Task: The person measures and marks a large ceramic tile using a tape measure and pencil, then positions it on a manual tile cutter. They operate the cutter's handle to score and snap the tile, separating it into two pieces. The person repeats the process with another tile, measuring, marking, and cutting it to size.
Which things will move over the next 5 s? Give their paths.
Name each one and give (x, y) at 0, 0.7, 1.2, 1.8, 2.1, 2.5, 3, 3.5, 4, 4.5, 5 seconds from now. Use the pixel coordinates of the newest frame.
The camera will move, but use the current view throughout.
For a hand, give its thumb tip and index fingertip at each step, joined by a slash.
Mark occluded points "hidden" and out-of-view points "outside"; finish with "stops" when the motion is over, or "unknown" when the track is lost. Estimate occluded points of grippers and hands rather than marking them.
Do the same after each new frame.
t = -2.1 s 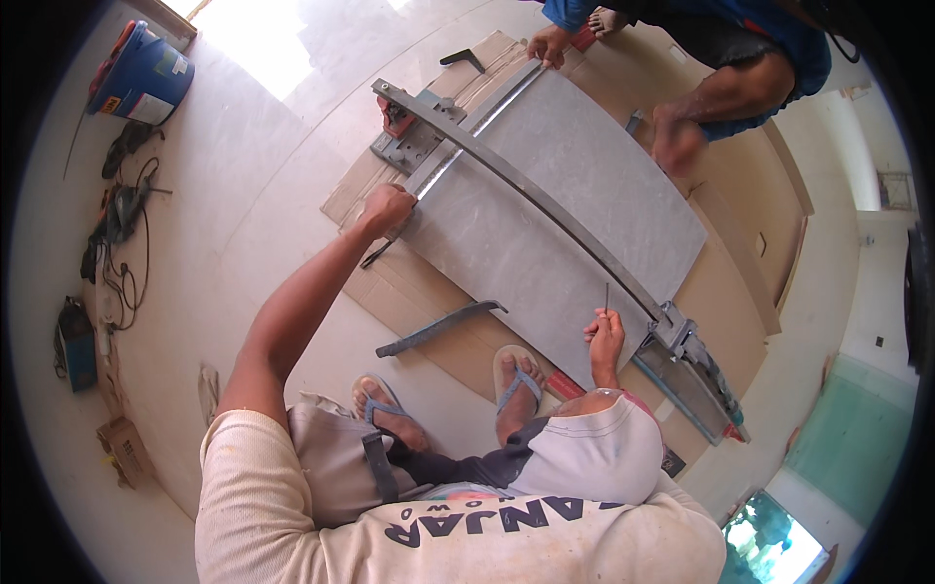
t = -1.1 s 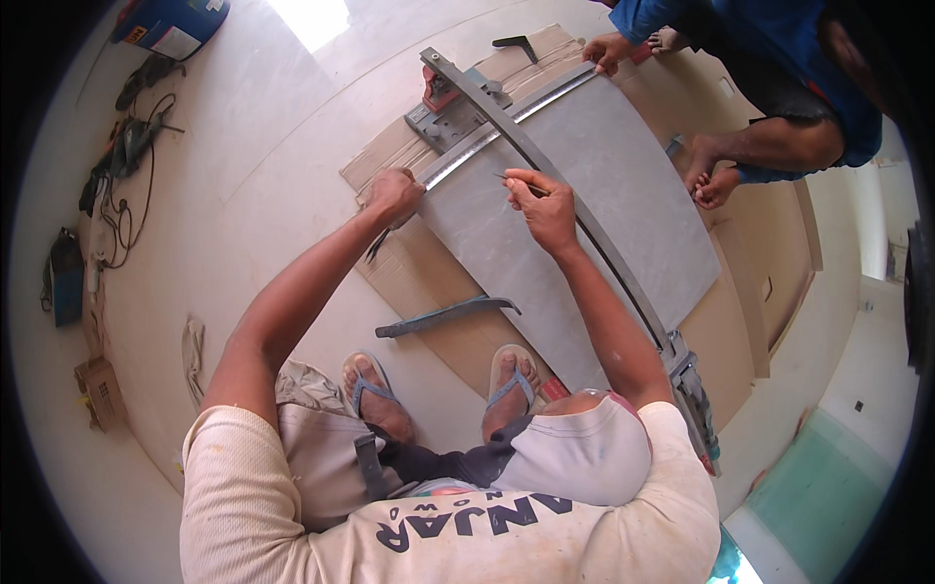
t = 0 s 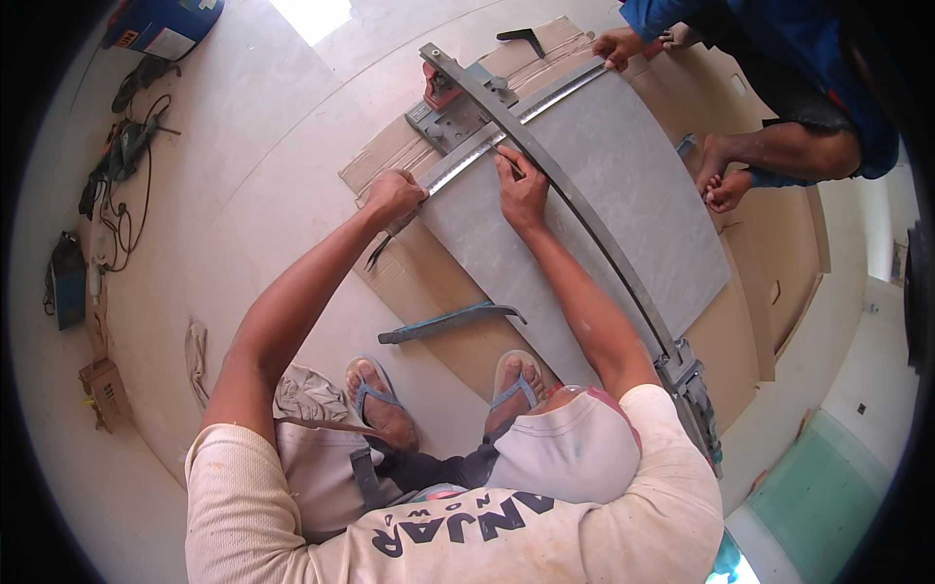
tape measure with silver blade: (482, 149) (476, 152) (473, 156) (485, 144) (489, 140) (479, 143) (463, 145) (459, 160) (454, 162) (461, 163) (454, 170)
pencil: (510, 164) (504, 157) (500, 158) hidden hidden hidden hidden hidden (607, 350) (485, 172) (471, 167)
large gray ceramic tile: (581, 226) (581, 226) (581, 226) (581, 226) (578, 231) (570, 240) (555, 242) (556, 245) stops
left hand: (426, 193)/(414, 199) (424, 192)/(412, 198) (423, 193)/(410, 200) (423, 194)/(412, 200) (423, 192)/(411, 197) (412, 191)/(400, 198) (391, 193)/(381, 199) (392, 213)/(382, 219) stops
right hand: (498, 158)/(500, 151) (490, 151)/(494, 146) (491, 151)/(493, 148) (637, 383)/(640, 380) (635, 386)/(635, 384) (630, 393)/(630, 390) (630, 396)/(631, 394) (632, 397)/(632, 395) (613, 352)/(615, 342) (485, 175)/(486, 171) (470, 168)/(474, 170)

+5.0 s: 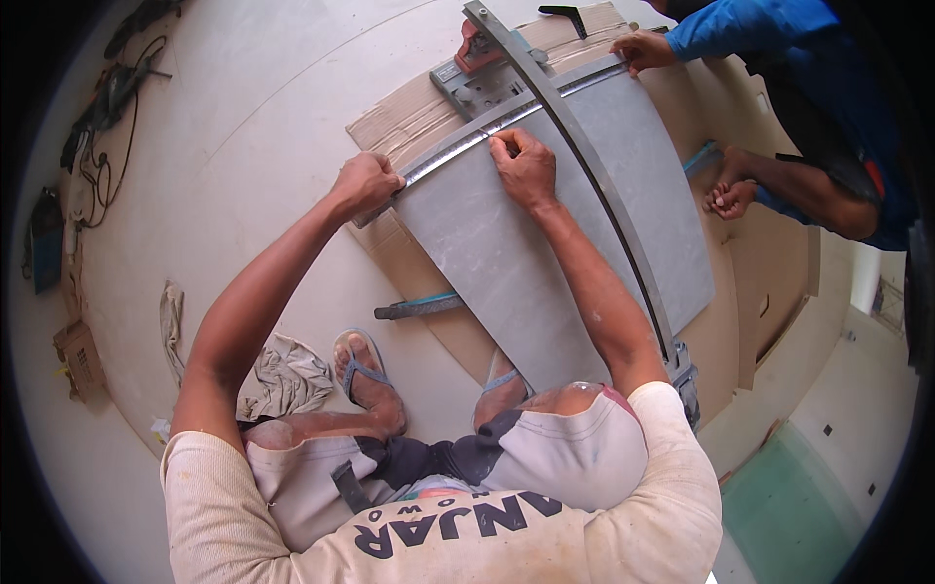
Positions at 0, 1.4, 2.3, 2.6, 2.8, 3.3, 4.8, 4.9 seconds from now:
pencil: (497, 139) (480, 136) (479, 139) (474, 133) stops
right hand: (496, 140)/(499, 142) (481, 137)/(484, 138) (479, 143)/(482, 141) (474, 134)/(478, 135) (474, 134)/(476, 135) (480, 139)/(481, 138) (476, 137)/(479, 135) (473, 135)/(477, 133)

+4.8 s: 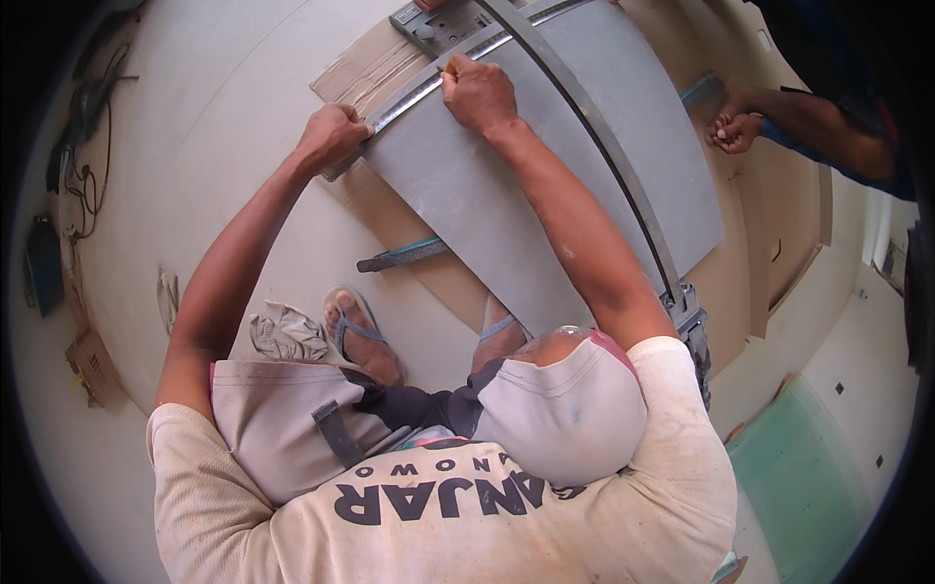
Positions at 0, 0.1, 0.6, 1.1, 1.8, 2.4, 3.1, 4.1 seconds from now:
pencil: (446, 73) (441, 70) (437, 66) (454, 74) (449, 74) (447, 74) (452, 75) (569, 276)
right hand: (444, 76)/(448, 74) (441, 74)/(445, 72) (438, 63)/(441, 63) (452, 76)/(458, 76) (449, 78)/(454, 80) (449, 77)/(452, 78) (452, 77)/(454, 79) (567, 283)/(569, 285)

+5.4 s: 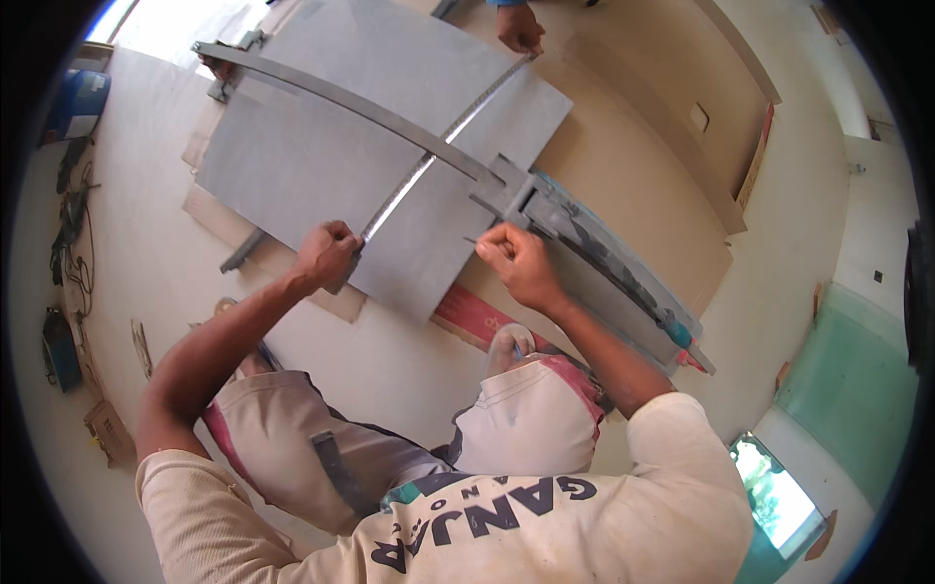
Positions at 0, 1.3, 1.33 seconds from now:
tape measure with silver blade: (424, 164) (472, 238) (473, 238)
pencil: (478, 242) (473, 276) (475, 276)
left hand: (357, 241)/(351, 249) (421, 304)/(416, 311) (422, 304)/(417, 312)
right hand: (479, 246)/(482, 249) (478, 277)/(482, 279) (478, 278)/(482, 280)

